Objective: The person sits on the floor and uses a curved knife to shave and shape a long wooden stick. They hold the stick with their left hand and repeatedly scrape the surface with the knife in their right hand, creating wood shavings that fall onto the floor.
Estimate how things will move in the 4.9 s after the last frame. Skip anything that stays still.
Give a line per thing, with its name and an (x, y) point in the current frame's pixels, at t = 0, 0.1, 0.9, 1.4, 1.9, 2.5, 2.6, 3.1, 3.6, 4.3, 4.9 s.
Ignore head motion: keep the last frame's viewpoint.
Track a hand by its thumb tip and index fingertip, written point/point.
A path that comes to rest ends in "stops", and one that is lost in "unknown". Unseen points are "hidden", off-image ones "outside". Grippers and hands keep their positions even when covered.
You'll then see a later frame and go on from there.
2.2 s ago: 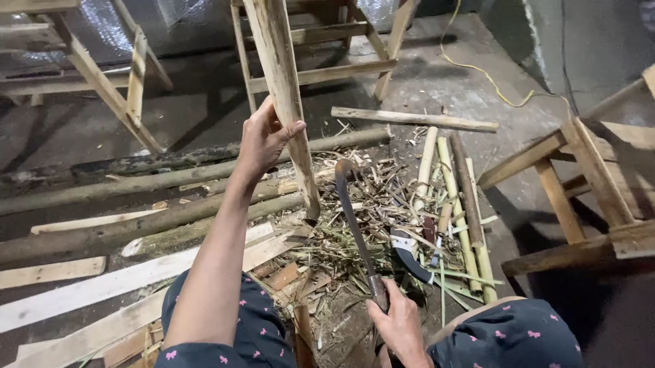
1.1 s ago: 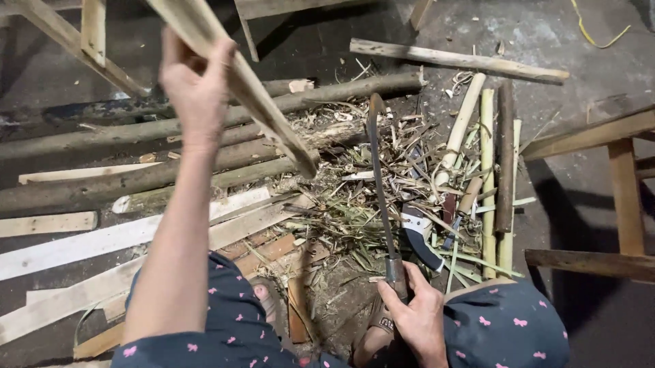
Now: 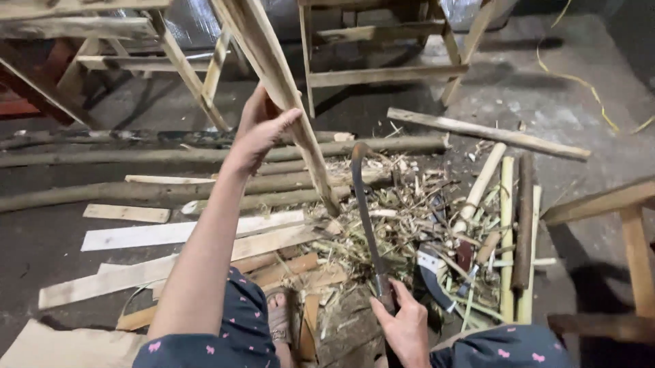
long peeled wooden stick: (283, 94) (277, 99) (296, 107) (224, 121) (194, 166) (193, 170) (194, 170) (186, 173) (195, 181) (211, 180) (203, 181)
long curved hooked knife: (372, 243) (374, 240) (375, 233) (360, 245) (359, 232) (298, 213) (290, 212) (377, 226) (304, 217) (376, 224) (398, 219)
left hand: (300, 117)/(290, 77) (292, 119)/(283, 86) (321, 151)/(309, 130) (214, 87)/(200, 71) (84, 139)/(104, 142) (135, 135)/(142, 144) (130, 134)/(137, 142) (59, 152)/(88, 167) (72, 176)/(104, 168) (55, 183)/(82, 172) (21, 200)/(56, 188)
right hand: (375, 304)/(388, 283) (377, 298)/(389, 279) (371, 281)/(381, 259) (358, 280)/(363, 282) (361, 260)/(362, 254) (316, 266)/(317, 265) (315, 265)/(314, 266) (373, 252)/(382, 244) (320, 270)/(316, 262) (375, 253)/(372, 250) (396, 248)/(392, 244)

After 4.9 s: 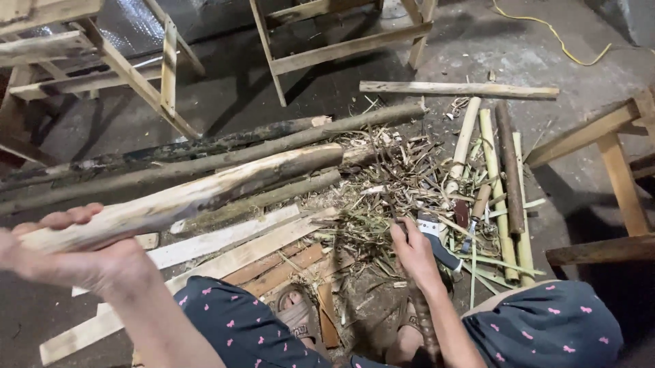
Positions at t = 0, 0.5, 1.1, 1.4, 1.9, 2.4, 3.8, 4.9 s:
long peeled wooden stick: (179, 199) (162, 203) (189, 161) (190, 150) (188, 130) (201, 120) (203, 127) (192, 160)
long curved hooked knife: (389, 196) (252, 228) (340, 221) (313, 221) (334, 204) (333, 209) (347, 227) (315, 214)
left hand: outside/(36, 234) (74, 195)/(106, 206) (245, 153)/(235, 162) (212, 129)/(208, 136) (237, 131)/(230, 134) (249, 125)/(244, 129) (249, 131)/(245, 136) (232, 147)/(240, 162)
right hand: (392, 226)/(389, 223) (289, 272)/(295, 267) (347, 250)/(352, 246) (325, 264)/(328, 253) (344, 246)/(344, 245) (335, 246)/(342, 235) (352, 254)/(356, 259) (324, 252)/(332, 244)

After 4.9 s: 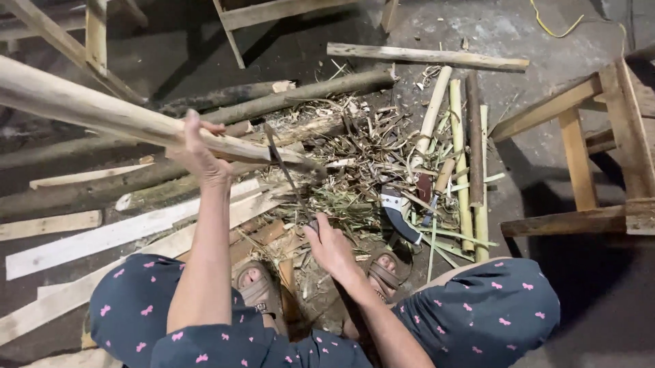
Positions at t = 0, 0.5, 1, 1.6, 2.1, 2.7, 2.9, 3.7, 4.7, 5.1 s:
long peeled wooden stick: (154, 128) (169, 155) (159, 162) (113, 148) (130, 117) (129, 99) (121, 117) (105, 121) (106, 108) (107, 108)
long curved hooked knife: (295, 189) (325, 192) (309, 195) (336, 197) (318, 201) (312, 197) (293, 193) (282, 186) (290, 174) (294, 174)
left hand: (200, 114)/(210, 132) (150, 155)/(154, 131) (82, 142)/(88, 147) (135, 124)/(110, 131) (177, 117)/(154, 107) (226, 112)/(201, 103) (206, 114)/(188, 115) (196, 129)/(183, 132) (218, 135)/(212, 134) (218, 137)/(214, 135)
right hand: (304, 229)/(312, 220) (328, 219)/(331, 215) (315, 223)/(316, 217) (338, 225)/(339, 222) (322, 233)/(326, 230) (315, 233)/(321, 230) (300, 226)/(303, 225) (288, 226)/(298, 217) (302, 221)/(302, 223) (306, 221)/(303, 225)

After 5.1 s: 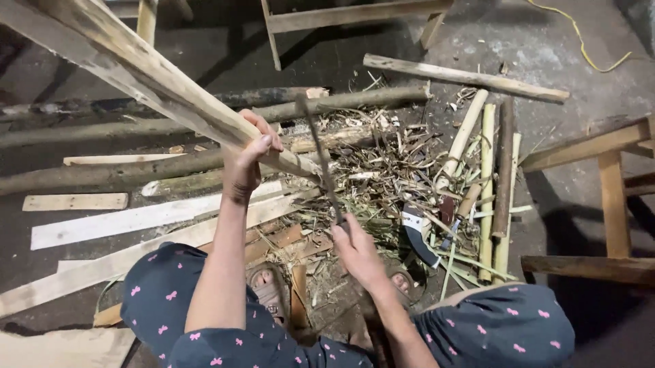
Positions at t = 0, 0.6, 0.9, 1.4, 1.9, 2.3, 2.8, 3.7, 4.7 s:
long peeled wooden stick: (179, 98) (187, 101) (185, 100) (187, 101) (179, 100) (188, 106) (208, 117) (189, 169) (172, 121)
long curved hooked knife: (327, 179) (325, 192) (319, 181) (325, 191) (323, 192) (335, 203) (325, 199) (325, 190) (326, 201)
left hand: (272, 137)/(266, 134) (275, 141)/(269, 139) (279, 142)/(272, 140) (277, 141)/(268, 139) (268, 140)/(258, 138) (274, 143)/(266, 140) (282, 133)/(263, 122) (218, 159)/(215, 152) (209, 103)/(203, 110)
right hand: (334, 225)/(330, 229) (328, 229)/(330, 229) (328, 231)/(328, 230) (326, 225)/(328, 227) (324, 223)/(330, 225) (339, 230)/(344, 235) (325, 232)/(329, 222) stops

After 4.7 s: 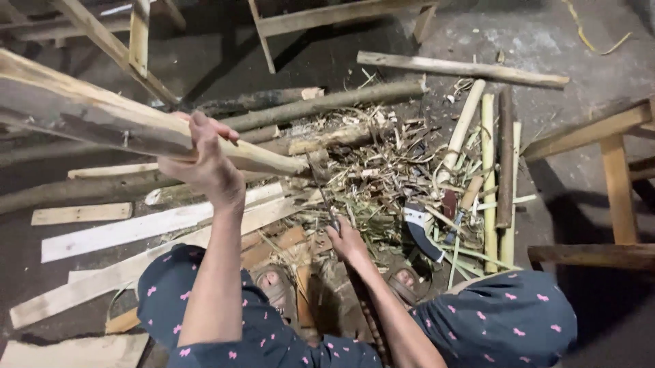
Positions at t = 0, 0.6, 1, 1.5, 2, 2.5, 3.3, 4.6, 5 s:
long peeled wooden stick: (154, 131) (158, 121) (185, 163) (166, 180) (147, 155) (166, 145) (167, 160) (148, 139) (158, 153)
long curved hooked knife: (324, 199) (325, 199) (340, 196) (383, 192) (339, 198) (321, 205) (304, 195) (326, 209) (346, 196)
left hand: (191, 110)/(186, 117) (235, 115)/(217, 117) (70, 150)/(91, 134) outside/(30, 209) (172, 132)/(154, 135) (219, 122)/(208, 132) (201, 142)/(196, 150) (200, 133)/(186, 122) outside/(36, 145)
right hand: (326, 229)/(333, 221) (324, 228)/(330, 219) (348, 236)/(358, 218) (380, 219)/(382, 217) (334, 231)/(341, 223) (319, 233)/(327, 228) (313, 239)/(314, 234) (325, 238)/(335, 229) (345, 225)/(341, 223)

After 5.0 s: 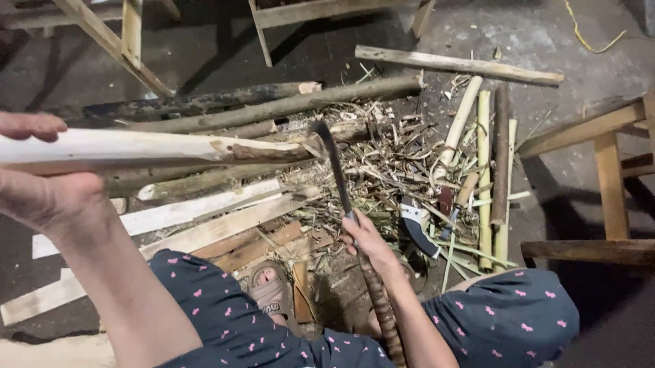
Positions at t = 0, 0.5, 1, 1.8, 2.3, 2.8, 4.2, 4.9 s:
long peeled wooden stick: (154, 147) (151, 163) (148, 142) (155, 134) (172, 159) (154, 142) (156, 135) (132, 141)
long curved hooked knife: (343, 192) (379, 197) (309, 186) (334, 205) (351, 196) (323, 202) (304, 198) (298, 197)
left hand: outside/(28, 138) outside (182, 116)/(179, 129) (203, 114)/(199, 125) (67, 121)/(72, 125) (185, 116)/(166, 128) (201, 113)/(188, 125) (184, 124)/(171, 135)
right hand: (341, 220)/(338, 219) (378, 225)/(382, 225) (321, 228)/(320, 228) (335, 232)/(343, 228) (354, 224)/(363, 214) (318, 229)/(328, 220) (311, 240)/(314, 226) (310, 240)/(314, 224)

